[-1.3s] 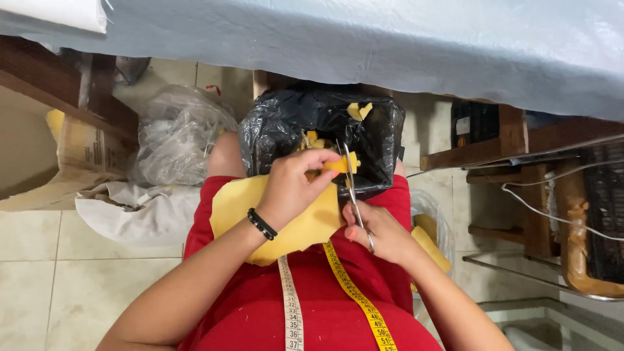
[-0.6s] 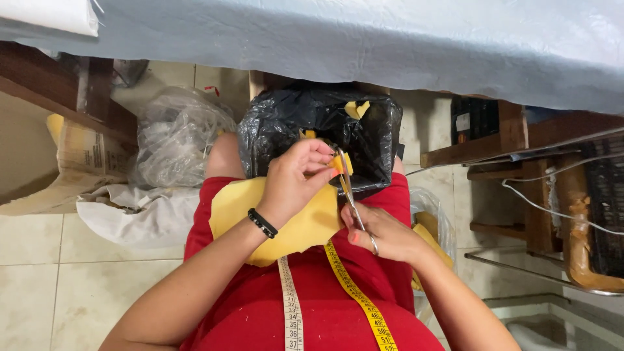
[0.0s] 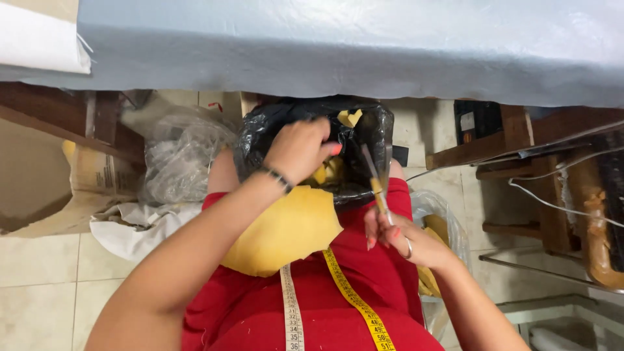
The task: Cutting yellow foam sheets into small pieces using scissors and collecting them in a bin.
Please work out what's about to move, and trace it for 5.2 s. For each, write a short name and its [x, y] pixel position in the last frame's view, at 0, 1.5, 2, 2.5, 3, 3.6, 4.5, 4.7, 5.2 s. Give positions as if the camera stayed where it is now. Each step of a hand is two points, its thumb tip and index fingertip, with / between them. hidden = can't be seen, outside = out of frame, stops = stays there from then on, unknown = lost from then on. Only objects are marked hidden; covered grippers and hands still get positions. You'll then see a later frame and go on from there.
metal scissors: [380, 200] [351, 202] [390, 217] [358, 253] [353, 239] [342, 233] [341, 222] [342, 223] [351, 213]
large yellow foam sheet: [283, 230] [283, 230] [282, 231] [277, 224] [269, 229] [264, 234] [277, 230] [294, 230] [294, 230]
heart-shaped yellow foam scrap: [349, 118] [325, 165] hidden hidden hidden hidden hidden hidden hidden
wide yellow foam strip: hidden hidden hidden hidden hidden hidden [333, 198] [337, 199] [326, 173]
left hand: [336, 151]/[323, 145] [330, 180]/[313, 156] [305, 216]/[301, 194] [283, 191]/[291, 182] [280, 191]/[287, 181] [286, 197]/[300, 184] [318, 196]/[321, 155] [328, 197]/[334, 182] [320, 183]/[320, 163]
right hand: [393, 227]/[371, 233] [343, 239]/[357, 238] [377, 253]/[378, 239] [351, 312]/[357, 258] [343, 281]/[363, 265] [333, 275]/[352, 259] [332, 255]/[351, 239] [335, 253]/[354, 237] [344, 252]/[350, 243]

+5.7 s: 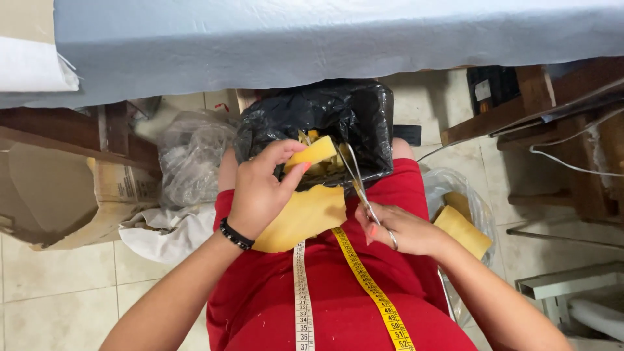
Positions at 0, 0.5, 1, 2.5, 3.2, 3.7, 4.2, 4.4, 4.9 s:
metal scissors: [362, 194] [359, 195] [355, 188] [378, 199] [381, 181] [414, 170] [365, 210] [355, 230] [348, 211]
large yellow foam sheet: [297, 216] [297, 216] [297, 216] [278, 214] [279, 198] [299, 178] [247, 156] [266, 165] [276, 175]
left hand: [306, 164]/[305, 145] [316, 160]/[309, 143] [329, 162]/[311, 142] [308, 191]/[308, 175] [305, 175]/[291, 141] [194, 203]/[174, 156] [268, 205]/[261, 172] [283, 209]/[284, 182] [285, 216]/[281, 176]
right hand: [363, 222]/[367, 229] [360, 221]/[362, 230] [354, 222]/[362, 227] [378, 248]/[390, 205] [375, 224]/[382, 207] [362, 194]/[372, 183] [353, 252]/[345, 217] [342, 268]/[345, 227] [344, 256]/[351, 230]

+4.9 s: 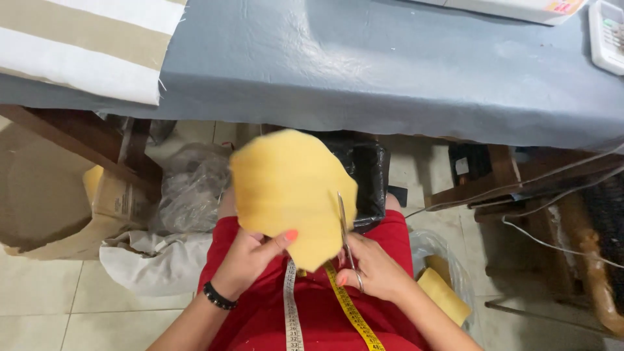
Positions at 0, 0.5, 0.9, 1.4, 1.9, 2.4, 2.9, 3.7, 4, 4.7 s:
metal scissors: [346, 240] [342, 233] [337, 232] [348, 229] [341, 246] [352, 229] [347, 231] [338, 226] [346, 231] [368, 214]
large yellow foam sheet: [292, 197] [291, 212] [288, 228] [288, 250] [288, 250] [288, 250] [288, 250] [288, 250] [288, 250] [291, 237]
yellow foam strip: hidden hidden hidden [342, 205] [354, 207] [335, 195] [318, 181] [336, 195] [312, 185] hidden
left hand: [293, 234]/[293, 200] [293, 247]/[300, 220] [282, 282]/[275, 279] [326, 299]/[330, 275] [337, 205]/[336, 203] [304, 203]/[307, 201] [299, 192]/[299, 189] [320, 205]/[322, 199] [314, 200]/[315, 177] [279, 250]/[269, 213]
right hand: [341, 278]/[345, 261] [335, 270]/[319, 236] [323, 265]/[345, 256] [338, 261]/[359, 249] [335, 282]/[355, 271] [347, 275]/[343, 259] [345, 266]/[343, 262] [329, 265]/[335, 255] [338, 262]/[345, 264] [323, 239]/[328, 226]

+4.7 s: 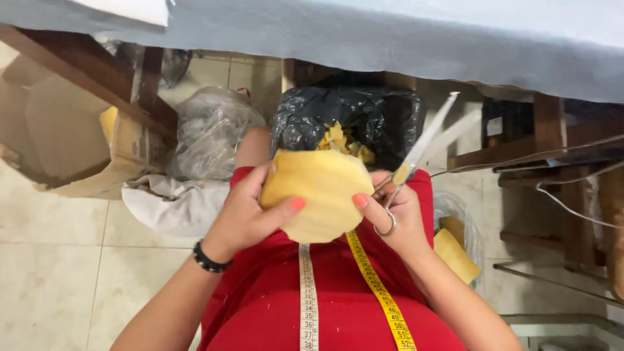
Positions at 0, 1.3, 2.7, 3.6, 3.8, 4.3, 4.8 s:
metal scissors: [402, 174] [359, 196] [405, 203] [381, 195] [374, 201] [378, 198] [370, 192]
large yellow foam sheet: [316, 194] [315, 191] [254, 168] stops
tapered yellow foam offcut: hidden [364, 169] [354, 191] [344, 150] [352, 155] [345, 148] [349, 152]
left hand: [304, 208]/[292, 168] [317, 186]/[307, 157] [340, 191]/[351, 183] [344, 159]/[344, 145] [348, 163]/[352, 156] [342, 154]/[341, 145] [342, 159]/[347, 153]
right hand: [350, 198]/[355, 185] [343, 230]/[360, 224] [391, 236]/[389, 224] [369, 221]/[371, 224] [358, 225]/[364, 218] [370, 221]/[370, 226] [360, 216]/[366, 226]

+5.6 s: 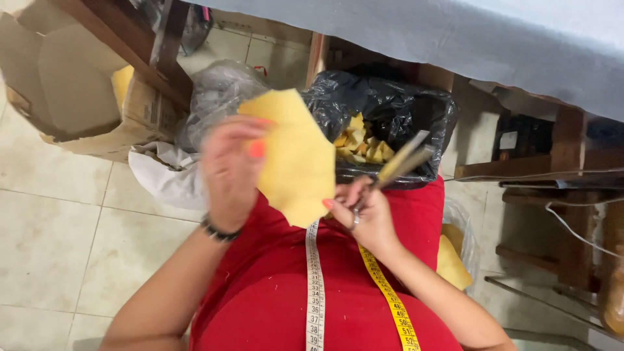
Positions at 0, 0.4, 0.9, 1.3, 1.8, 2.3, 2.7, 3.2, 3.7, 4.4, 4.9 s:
metal scissors: [383, 177] [410, 178] [371, 210] [364, 192] [375, 191] [367, 191] [355, 199] [393, 205] [393, 184] [382, 185] [381, 183]
large yellow foam sheet: [291, 156] [309, 141] [320, 119] [314, 117] [337, 150] [327, 166] [355, 181] stops
long yellow foam strip: hidden hidden hidden hidden [431, 161] [431, 161] [431, 161] [436, 128] [419, 135] [403, 136] [403, 136]
left hand: [263, 151]/[261, 133] [337, 194]/[329, 142] [349, 174]/[349, 146] [342, 164]/[339, 130] [361, 194]/[367, 170] [345, 212]/[351, 189] [365, 177]/[347, 143] [358, 148]/[361, 140] [350, 155]/[352, 151] [353, 149]/[350, 144] [367, 149]/[364, 146]
right hand: [326, 204]/[348, 203] [355, 215]/[375, 187] [356, 247]/[366, 222] [349, 238]/[362, 226] [349, 233]/[352, 199] [349, 222]/[363, 211] [335, 218]/[368, 199] [385, 254]/[388, 238] [377, 216]/[388, 220] [370, 218]/[377, 224] [369, 215]/[375, 221]

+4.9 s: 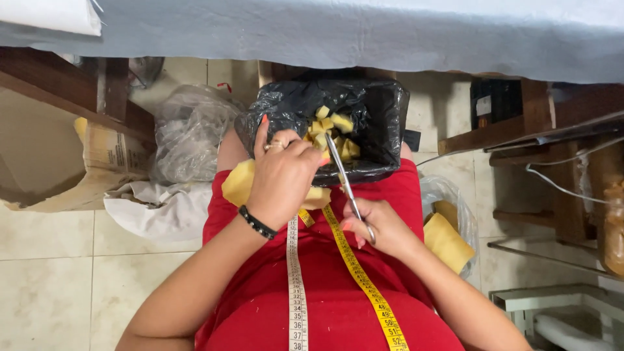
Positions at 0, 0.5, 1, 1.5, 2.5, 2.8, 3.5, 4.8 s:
metal scissors: [346, 187] [376, 196] [366, 235] [366, 221] [346, 210] [344, 220] [322, 213] [308, 216]
large yellow foam sheet: [249, 185] [271, 188] [267, 177] [265, 173] [304, 209] [305, 219] stops
curved yellow foam strip: hidden hidden hidden hidden hidden [327, 193] [325, 190] [130, 119]
left hand: [322, 159]/[318, 156] [273, 206]/[237, 169] [247, 174]/[236, 138] [247, 165]/[239, 135] [294, 198]/[291, 174] [302, 217]/[304, 189] [310, 189]/[302, 176] [127, 139]/[143, 129]
right hand: [340, 223]/[348, 227] [365, 239]/[361, 219] [358, 286]/[362, 233] [361, 266]/[377, 243] [342, 263]/[360, 240] [329, 266]/[344, 227] [317, 245]/[337, 218] [303, 239]/[308, 231]

